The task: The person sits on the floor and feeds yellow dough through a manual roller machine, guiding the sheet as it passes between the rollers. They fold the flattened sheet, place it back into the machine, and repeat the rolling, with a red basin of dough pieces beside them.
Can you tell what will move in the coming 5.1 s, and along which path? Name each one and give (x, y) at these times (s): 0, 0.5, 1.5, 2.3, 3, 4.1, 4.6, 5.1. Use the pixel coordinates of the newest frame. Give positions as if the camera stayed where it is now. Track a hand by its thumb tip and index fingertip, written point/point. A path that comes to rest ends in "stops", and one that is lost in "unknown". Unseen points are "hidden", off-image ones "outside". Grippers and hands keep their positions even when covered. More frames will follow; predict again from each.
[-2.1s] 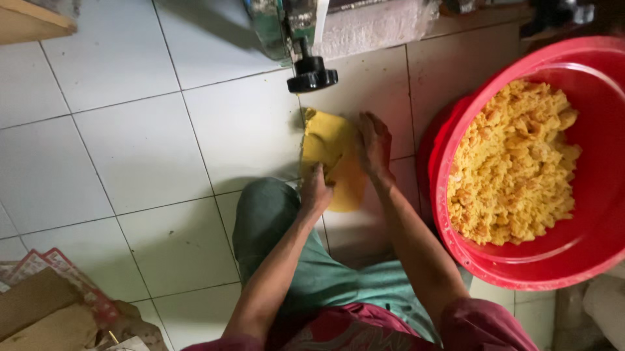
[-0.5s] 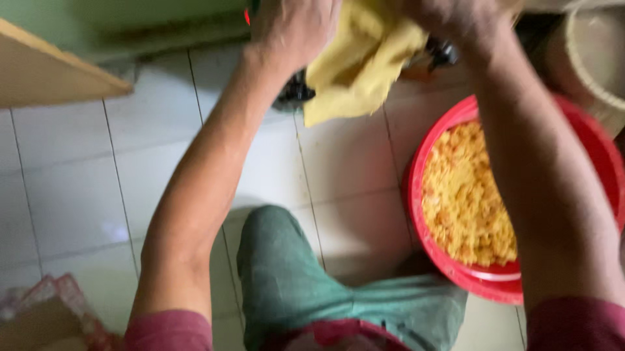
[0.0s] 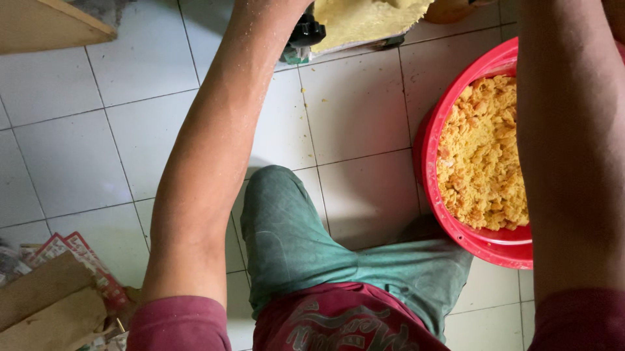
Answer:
yellow dough sheet: hidden outside outside outside (358, 49) (353, 104) (363, 78) (356, 101)

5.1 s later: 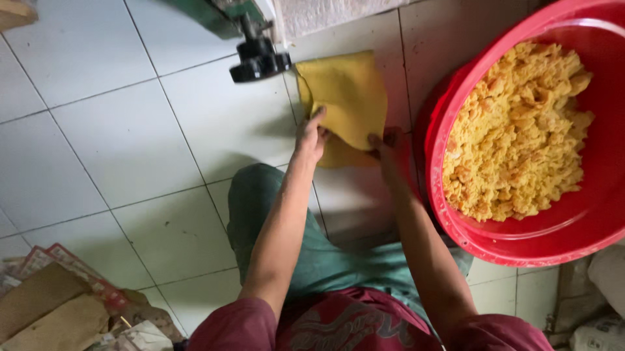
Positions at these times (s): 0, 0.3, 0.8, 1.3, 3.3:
yellow dough sheet: (345, 107) (343, 122) (341, 127) (347, 126) outside
left hand: (323, 101)/(327, 101) (328, 161)/(320, 157) (336, 116)/(329, 85) (322, 89)/(316, 73) outside
right hand: (370, 130)/(379, 128) (374, 156)/(388, 145) (329, 101)/(338, 66) (354, 79)/(360, 66) unknown

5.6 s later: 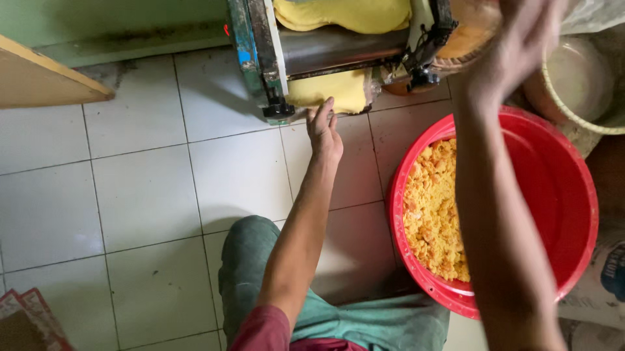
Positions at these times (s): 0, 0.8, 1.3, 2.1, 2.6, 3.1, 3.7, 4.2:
yellow dough sheet: (332, 86) (324, 115) (321, 123) (317, 188) (319, 194) (315, 195) (320, 185) (325, 192)
handful of crumbly yellow dough: hidden hidden hidden (421, 232) (411, 206) (417, 212) (449, 248) (454, 241)
left hand: (331, 96)/(322, 92) (298, 161)/(310, 146) (323, 174)/(316, 163) (328, 256)/(327, 254) (332, 180)/(331, 155) (323, 175)/(335, 153) (314, 138)/(314, 132) (346, 163)/(345, 155)
right hand: (546, 26)/(525, 6) (439, 251)/(437, 245) (426, 250)/(429, 247) (411, 249)/(432, 220) (393, 234)/(396, 195) (412, 226)/(419, 197) (461, 246)/(447, 237) (466, 239)/(452, 226)

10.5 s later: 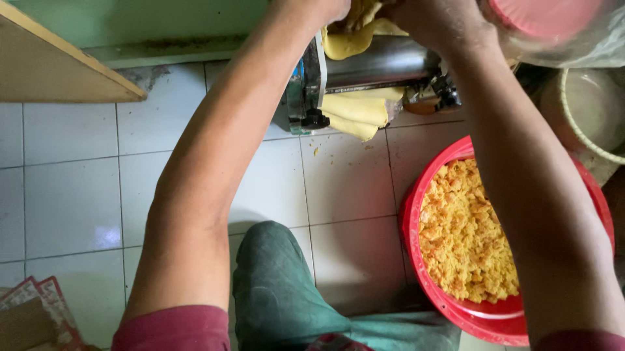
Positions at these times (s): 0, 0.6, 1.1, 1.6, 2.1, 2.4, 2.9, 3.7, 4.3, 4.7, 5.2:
yellow dough sheet: hidden (356, 113) (351, 115) (351, 124) (352, 145) (382, 149) (364, 97) (364, 101) (377, 88) (368, 91) (371, 90)

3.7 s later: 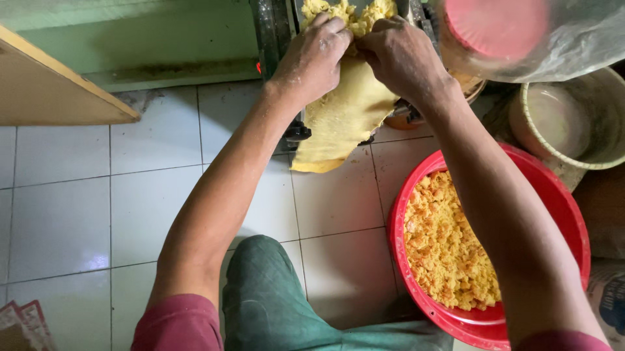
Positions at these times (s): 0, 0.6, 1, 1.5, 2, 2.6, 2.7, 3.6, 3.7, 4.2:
yellow dough sheet: (344, 115) (355, 103) (347, 106) (350, 106) (353, 101) (346, 105) (347, 104) (349, 107) (343, 115) (347, 115)
left hand: (331, 55)/(345, 41) (329, 52)/(339, 34) (331, 41)/(339, 17) (335, 43)/(343, 36) (338, 44)/(336, 41) (342, 41)/(335, 14) (342, 44)/(338, 29) (336, 44)/(341, 35) (334, 41)/(339, 17) (339, 44)/(331, 38)
right hand: (360, 53)/(360, 48) outside (377, 32)/(366, 37) (368, 30)/(366, 29) (372, 32)/(364, 31) (349, 36)/(345, 29) (358, 50)/(349, 41) (354, 27)/(353, 16) (346, 38)/(348, 34) (343, 40)/(340, 30)

